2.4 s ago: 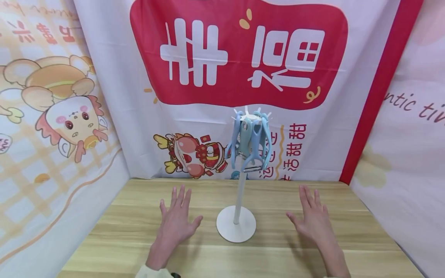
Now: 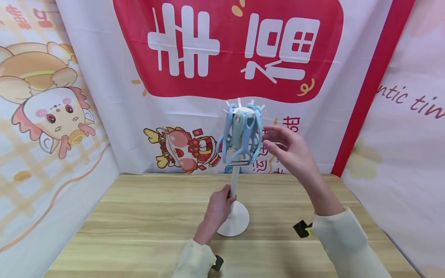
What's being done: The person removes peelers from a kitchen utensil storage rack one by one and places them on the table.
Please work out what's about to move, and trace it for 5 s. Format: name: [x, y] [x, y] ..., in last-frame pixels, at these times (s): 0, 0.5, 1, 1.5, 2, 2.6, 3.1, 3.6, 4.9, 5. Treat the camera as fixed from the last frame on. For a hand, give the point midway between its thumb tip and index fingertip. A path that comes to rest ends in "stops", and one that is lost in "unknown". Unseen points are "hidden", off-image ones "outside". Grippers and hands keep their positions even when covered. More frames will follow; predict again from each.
light blue peeler: [259, 130] [260, 130] [264, 128] [271, 123] [274, 128] [277, 139] [277, 152] [275, 166] [272, 192] [272, 194]
right hand: [260, 136] [255, 133] [259, 127] [265, 119] [268, 124] [273, 135] [271, 149] [269, 163] [265, 188] [265, 190]

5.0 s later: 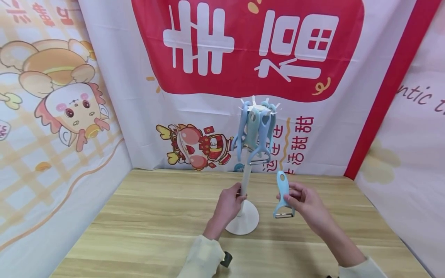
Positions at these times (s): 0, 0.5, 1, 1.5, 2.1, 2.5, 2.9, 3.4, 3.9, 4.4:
light blue peeler: [284, 195] [284, 207] [283, 217] [281, 225] [279, 235] [279, 236] [281, 239] stops
right hand: [277, 189] [278, 200] [278, 210] [277, 220] [275, 230] [276, 231] [278, 234] [282, 221] [288, 199] [285, 176]

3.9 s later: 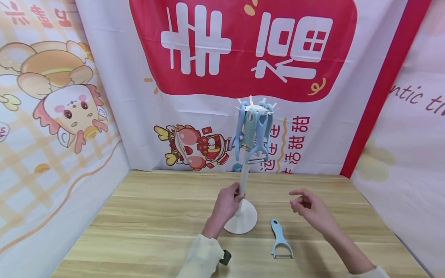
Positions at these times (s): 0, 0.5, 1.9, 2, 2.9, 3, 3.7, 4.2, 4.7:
periwinkle blue peeler: [260, 137] [260, 137] [260, 137] [260, 137] [266, 134] [267, 134] [274, 138] [278, 147] [281, 161]
right hand: [286, 198] [282, 174] [259, 133] [259, 133] [262, 129] [263, 128] [270, 132] [273, 141] [275, 154]

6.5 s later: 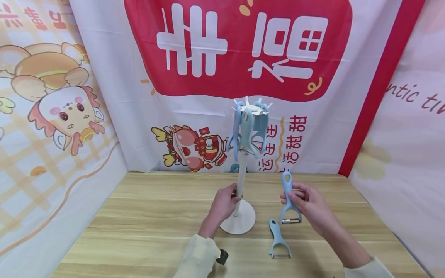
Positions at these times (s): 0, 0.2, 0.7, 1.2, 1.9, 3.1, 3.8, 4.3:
periwinkle blue peeler: [289, 198] [290, 200] [293, 207] [295, 218] [296, 231] [296, 237] stops
right hand: [283, 189] [284, 191] [287, 199] [289, 209] [290, 220] [288, 204] [279, 164] [272, 144]

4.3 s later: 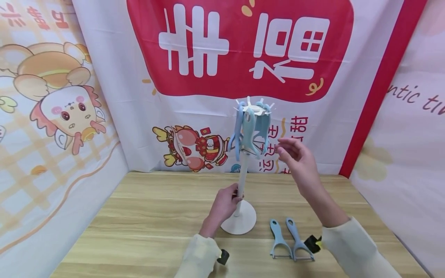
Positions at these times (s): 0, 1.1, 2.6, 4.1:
pale aqua blue peeler: [265, 126] [263, 126] [278, 122] [294, 149]
right hand: [274, 144] [261, 125] [274, 117] [289, 140]

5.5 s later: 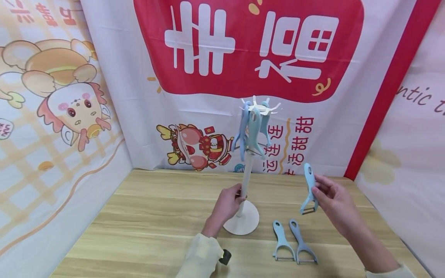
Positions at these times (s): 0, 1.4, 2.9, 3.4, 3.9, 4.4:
pale aqua blue peeler: [311, 189] [316, 213] [321, 235] [322, 239] stops
right hand: [307, 181] [312, 207] [317, 226] [318, 228] [318, 231] [318, 227]

